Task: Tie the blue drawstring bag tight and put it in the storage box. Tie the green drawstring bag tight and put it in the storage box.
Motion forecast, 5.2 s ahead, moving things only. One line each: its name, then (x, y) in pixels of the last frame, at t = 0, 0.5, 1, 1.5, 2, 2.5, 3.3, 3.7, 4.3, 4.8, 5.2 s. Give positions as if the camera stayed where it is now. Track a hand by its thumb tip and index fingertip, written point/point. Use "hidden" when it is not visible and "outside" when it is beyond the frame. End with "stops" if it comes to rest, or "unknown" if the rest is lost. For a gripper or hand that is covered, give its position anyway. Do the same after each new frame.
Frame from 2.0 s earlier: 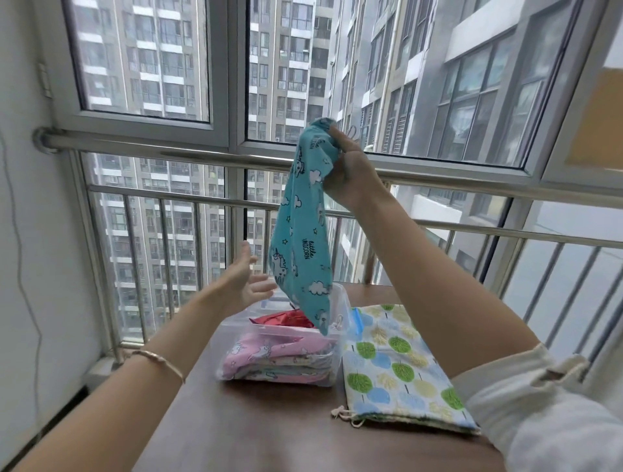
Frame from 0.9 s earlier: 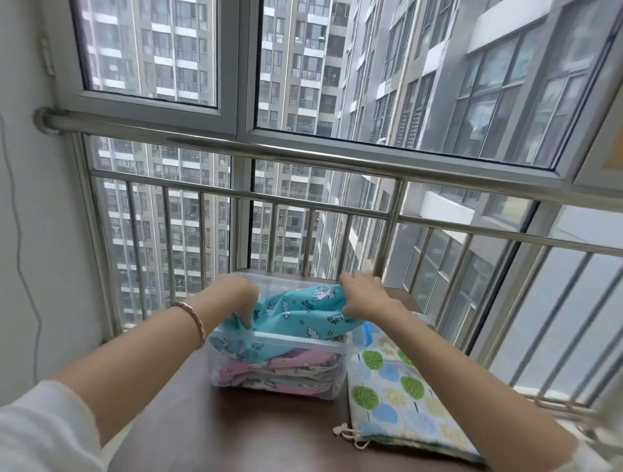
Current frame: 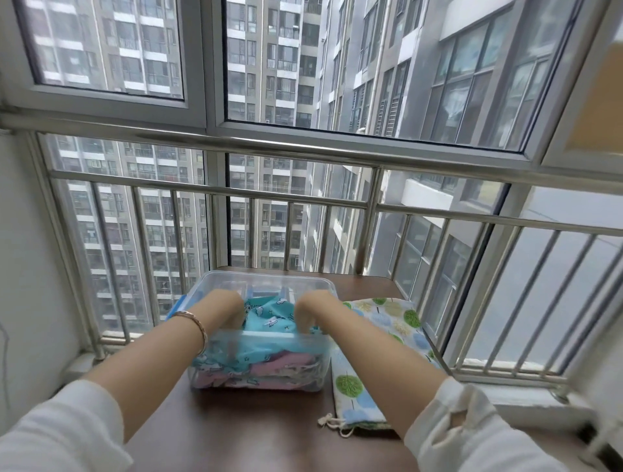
turquoise unicorn-print drawstring bag: (265, 329) (206, 365) stops
green tree-print drawstring bag: (370, 368) (370, 368) (393, 366) (411, 328) (434, 323) (323, 354) (293, 369) (283, 389) (275, 415) (281, 411) (280, 401)
left hand: (232, 336)/(229, 324) (368, 306)/(377, 305) (360, 423)/(360, 394) (387, 309)/(389, 311) (399, 220)/(405, 229) (309, 218)/(311, 234) (239, 259)/(221, 283) (211, 222)/(220, 236) (279, 221)/(296, 232) (317, 246)/(324, 284) (318, 266)/(313, 287)
right hand: (306, 322)/(304, 314) (386, 306)/(382, 312) (431, 423)/(422, 410) (425, 323)/(411, 325) (457, 230)/(440, 225) (380, 247)/(377, 247) (384, 271)/(387, 304) (403, 255)/(393, 259) (342, 261)/(327, 250) (311, 261)/(299, 281) (307, 258)/(303, 275)

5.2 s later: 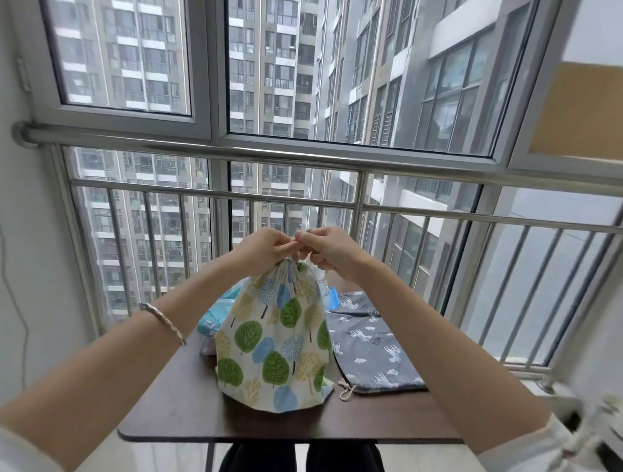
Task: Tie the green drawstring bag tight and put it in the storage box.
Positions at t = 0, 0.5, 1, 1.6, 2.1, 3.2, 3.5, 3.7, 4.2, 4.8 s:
green tree-print drawstring bag: (275, 339) (275, 345) (275, 337) (275, 334) (287, 318) (276, 343) stops
left hand: (305, 242)/(302, 261) (295, 240)/(291, 258) (288, 231)/(285, 247) (289, 224)/(286, 245) (217, 206)/(219, 226) (303, 187)/(314, 200) (304, 228)/(291, 229) (289, 256)/(282, 232) (207, 278)/(210, 288) (298, 256)/(300, 265)
right hand: (297, 235)/(294, 250) (298, 246)/(295, 232) (300, 252)/(292, 253) (286, 247)/(284, 244) (351, 215)/(340, 221) (274, 245)/(273, 261) (291, 234)/(293, 252) (294, 233)/(281, 253) (294, 240)/(290, 255) (289, 243)/(293, 248)

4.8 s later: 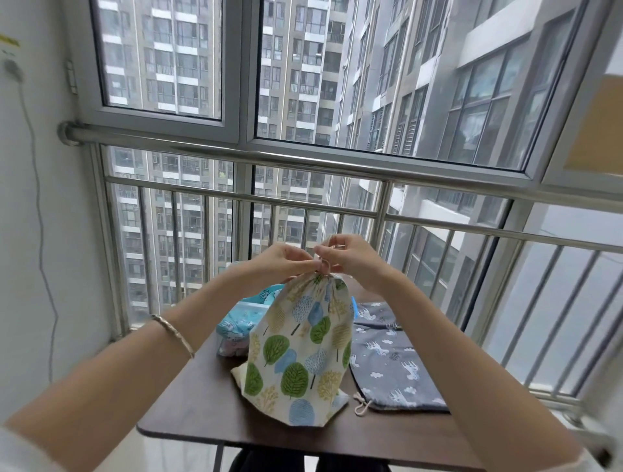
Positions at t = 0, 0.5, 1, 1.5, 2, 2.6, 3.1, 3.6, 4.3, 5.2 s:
left hand: (321, 264)/(323, 273) (317, 261)/(319, 272) (323, 263)/(316, 273) (320, 256)/(319, 267) (318, 256)/(318, 268) (314, 265)/(311, 270) (313, 264)/(311, 262) (309, 261)/(317, 255) (320, 272)/(320, 265) (325, 268)/(321, 281)
right hand: (313, 250)/(316, 256) (320, 262)/(319, 254) (324, 269)/(330, 265) (315, 257)/(315, 255) (313, 261)/(318, 257) (334, 255)/(333, 263) (321, 268)/(325, 290) (310, 281)/(306, 283) (325, 275)/(329, 273) (313, 261)/(315, 275)

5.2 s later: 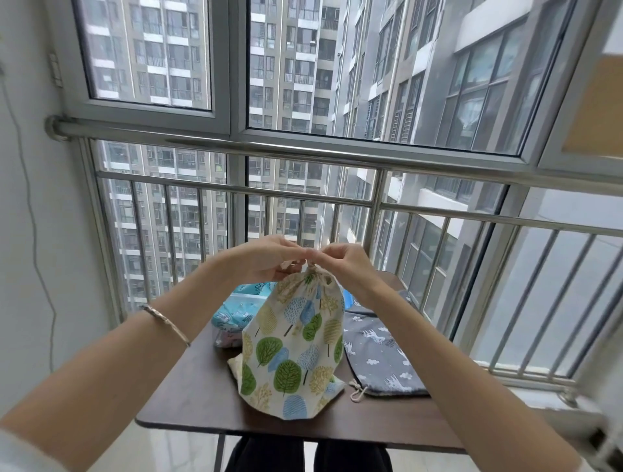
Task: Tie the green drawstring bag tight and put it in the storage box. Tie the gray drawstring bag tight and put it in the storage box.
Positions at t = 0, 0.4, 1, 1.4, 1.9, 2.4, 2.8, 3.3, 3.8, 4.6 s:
green tree-print drawstring bag: (291, 344) (290, 349) (301, 262) (289, 194) (284, 263) (280, 278) (273, 286) (239, 297) stops
gray unicorn-print drawstring bag: (380, 350) (380, 350) (380, 350) (380, 350) (380, 350) (380, 350) (380, 350) (380, 350) (387, 338) (387, 298)
left hand: (317, 257)/(314, 270) (297, 268)/(300, 281) (293, 283)/(303, 288) (281, 253)/(294, 245) (257, 289)/(259, 271) (244, 294)/(263, 288) (268, 303)/(262, 288) (309, 268)/(320, 262) (385, 399)/(377, 377) (374, 261)/(371, 270)
right hand: (305, 250)/(307, 265) (315, 284)/(316, 272) (327, 172)/(324, 169) (340, 148)/(343, 139) (346, 277)/(342, 280) (319, 291)/(318, 291) (311, 303)/(305, 308) (334, 270)/(323, 265) (416, 389)/(399, 383) (432, 243)/(417, 249)

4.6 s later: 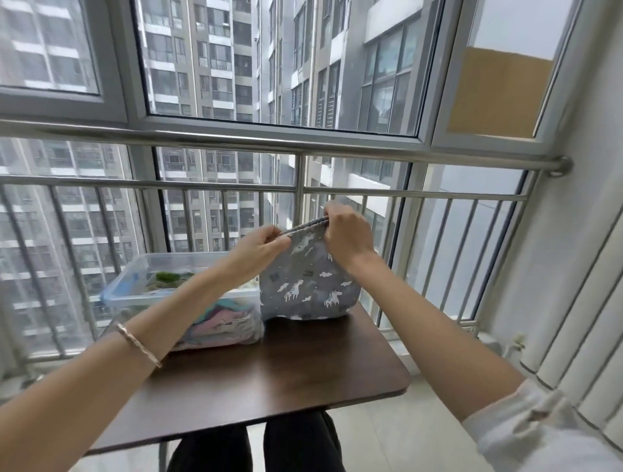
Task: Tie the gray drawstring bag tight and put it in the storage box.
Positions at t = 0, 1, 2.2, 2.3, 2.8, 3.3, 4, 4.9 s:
gray unicorn-print drawstring bag: (307, 274) (221, 298) (223, 315) (220, 314) (222, 309) (225, 306) (233, 299) (233, 311)
left hand: (289, 240)/(287, 249) (169, 229)/(160, 237) (203, 173)/(220, 182) (217, 166)/(232, 183) (237, 200)/(243, 231) (225, 218)/(217, 241) (208, 210)/(215, 224) (240, 241)/(217, 235)
right hand: (341, 218)/(329, 225) (275, 231)/(302, 244) (225, 236)/(212, 236) (207, 246)/(194, 254) (229, 206)/(216, 227) (240, 234)/(226, 226) (290, 173)/(275, 181) (260, 183)/(262, 192)

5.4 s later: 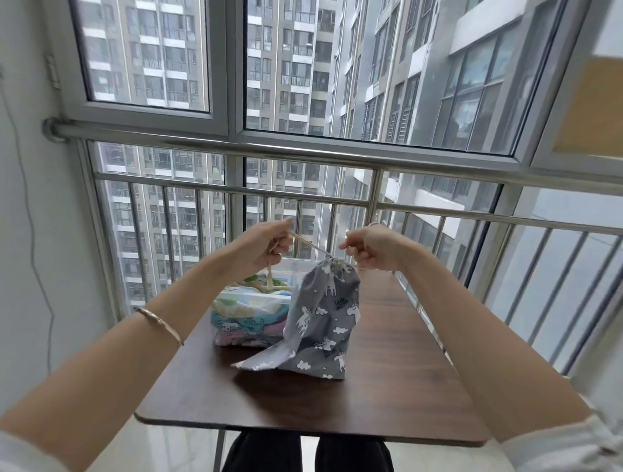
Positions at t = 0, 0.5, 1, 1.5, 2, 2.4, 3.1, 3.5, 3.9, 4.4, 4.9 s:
left hand: (291, 223)/(288, 239) (310, 257)/(292, 259) (327, 215)/(330, 244) (323, 227)/(314, 222) (322, 235)/(318, 245) (327, 235)/(323, 249) (327, 235)/(326, 248) (305, 242)/(303, 249) (315, 243)/(312, 244) (320, 253)/(316, 240) (318, 249)/(317, 227)
right hand: (348, 240)/(343, 254) (343, 278)/(354, 274) (310, 235)/(312, 254) (322, 215)/(317, 232) (319, 230)/(318, 234) (326, 233)/(325, 244) (321, 234)/(325, 242) (355, 237)/(356, 249) (322, 247)/(326, 264) (315, 258)/(314, 259) (315, 253)/(317, 250)

